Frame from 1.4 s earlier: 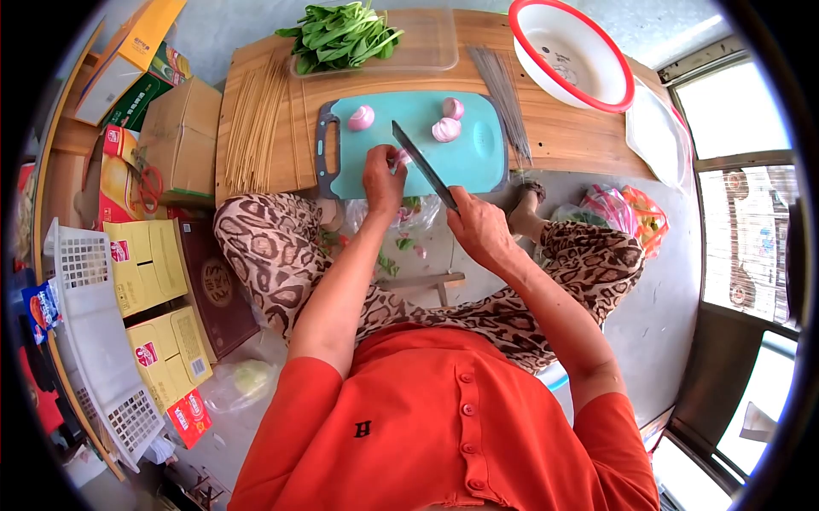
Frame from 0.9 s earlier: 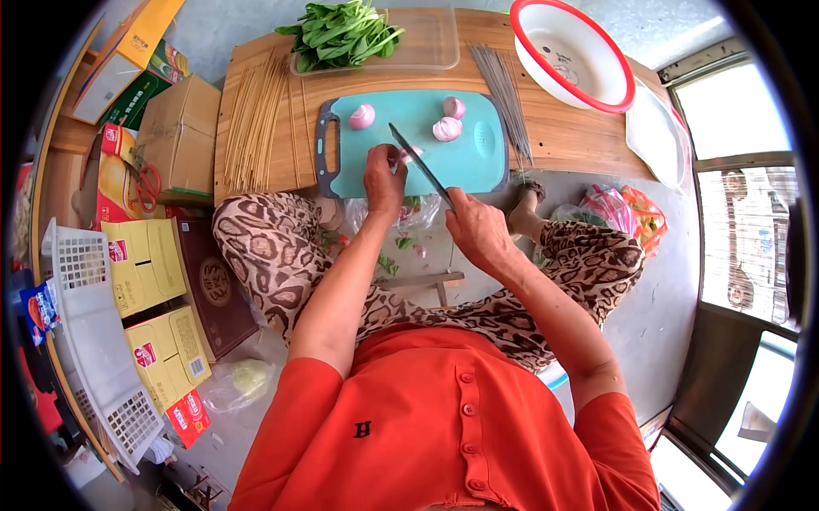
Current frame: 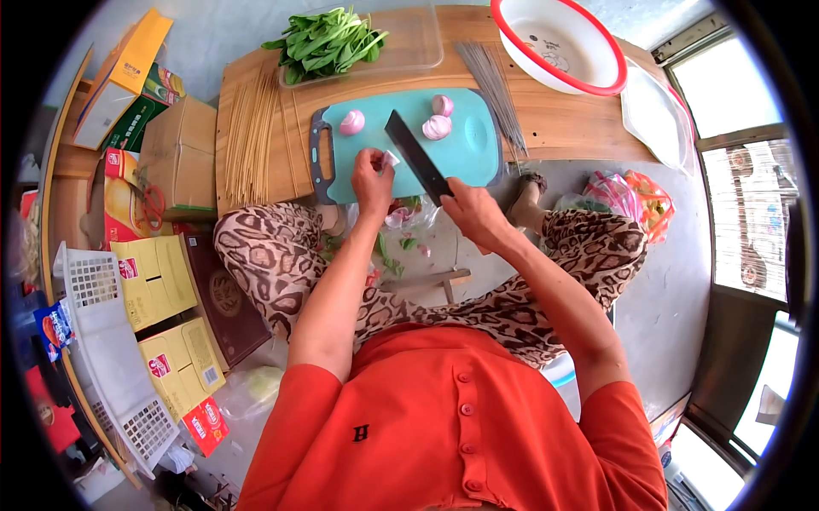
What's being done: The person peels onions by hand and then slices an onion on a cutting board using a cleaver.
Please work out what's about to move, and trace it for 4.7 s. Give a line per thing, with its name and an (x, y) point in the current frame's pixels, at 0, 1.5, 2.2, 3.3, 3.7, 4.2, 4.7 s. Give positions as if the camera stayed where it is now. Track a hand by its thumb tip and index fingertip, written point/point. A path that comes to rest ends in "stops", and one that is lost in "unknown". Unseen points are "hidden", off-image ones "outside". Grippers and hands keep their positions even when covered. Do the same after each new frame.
cleaver with wooden handle: (417, 157) (523, 119) stops
small purple-white onion piece: (388, 160) (430, 178) (429, 177) (431, 169) (427, 172) (431, 163) (425, 165)
left hand: (387, 162)/(379, 157) (431, 188)/(436, 166) (433, 190)/(436, 164) (427, 184)/(432, 155) (413, 180)/(424, 150) (412, 173)/(411, 146) (418, 175)/(415, 157)
right hand: (445, 199)/(452, 195) (432, 181)/(425, 167) (434, 175)/(425, 171) (429, 177)/(424, 161) (429, 178)/(424, 163) (432, 179)/(431, 151) (431, 181)/(430, 150)

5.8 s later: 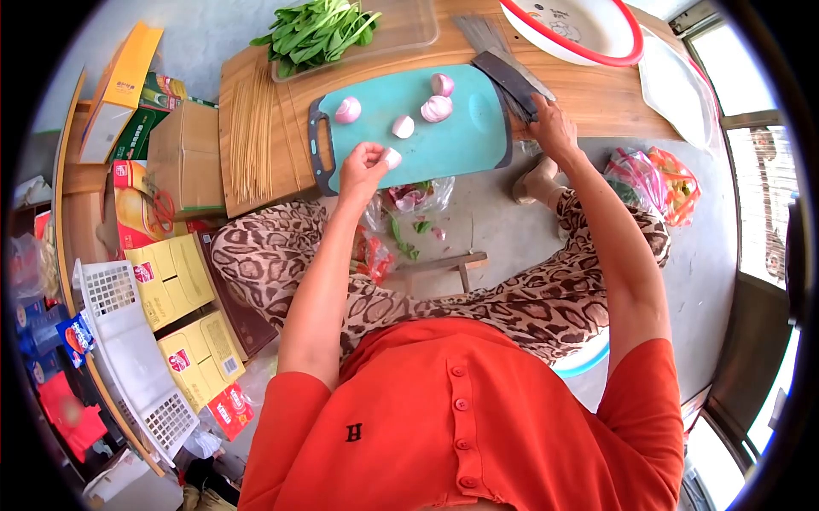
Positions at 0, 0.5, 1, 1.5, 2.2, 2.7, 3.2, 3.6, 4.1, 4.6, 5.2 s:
cleaver with wooden handle: (514, 84) (507, 91) (407, 166) (412, 168) (413, 159) (410, 163) (447, 173) (438, 183) (455, 168) (437, 167) (435, 162)
small purple-white onion piece: (390, 158) (390, 154) (390, 154) (391, 153) (390, 156) (382, 152) (377, 151) (373, 149) stops
peeled onion half: (403, 125) (403, 125) (403, 125) (403, 125) (403, 125) (403, 125) (405, 126) (396, 130) (407, 150) stops
left hand: (390, 159)/(384, 152) (386, 157)/(380, 149) (385, 158)/(379, 155) (386, 156)/(380, 152) (384, 154)/(380, 150) (376, 150)/(371, 149) (407, 136)/(400, 114) (397, 130)/(391, 116) (413, 150)/(406, 143) (402, 150)/(400, 149) (402, 149)/(400, 148)
right hand: (533, 124)/(533, 99) (527, 147)/(528, 116) (456, 220)/(445, 192) (453, 222)/(448, 194) (457, 204)/(452, 194) (452, 208)/(446, 193) (477, 226)/(477, 202) (467, 230)/(464, 213) (478, 215)/(476, 195) (474, 226)/(469, 198) (475, 219)/(470, 200)

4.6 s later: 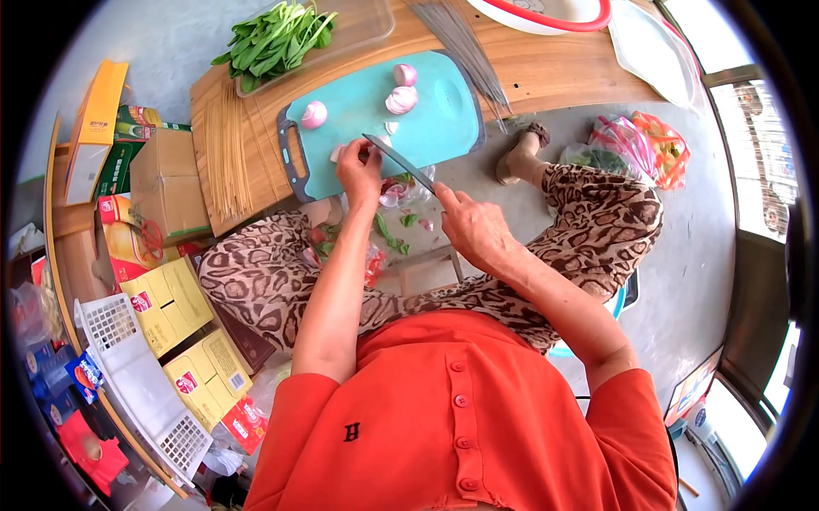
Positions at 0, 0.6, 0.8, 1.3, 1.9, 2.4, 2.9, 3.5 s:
cleaver with wooden handle: (401, 161) (398, 156) (396, 153) (388, 145) (411, 141) (414, 136) (422, 153) (469, 143)
peeled onion half: (371, 149) (371, 147) (371, 147) (379, 147) (375, 148) (354, 122) stops
left hand: (372, 147)/(370, 146) (372, 146)/(370, 145) (373, 146)/(371, 145) (373, 148)/(372, 144) (374, 163)/(341, 142) (361, 133)/(352, 113) (363, 151)/(379, 147) (383, 140)/(398, 125)
right hand: (451, 216)/(443, 188) (451, 208)/(445, 189) (450, 202)/(444, 189) (438, 183)/(436, 177) (456, 187)/(445, 162) (468, 174)/(456, 153) (481, 175)/(449, 151) (517, 193)/(503, 163)

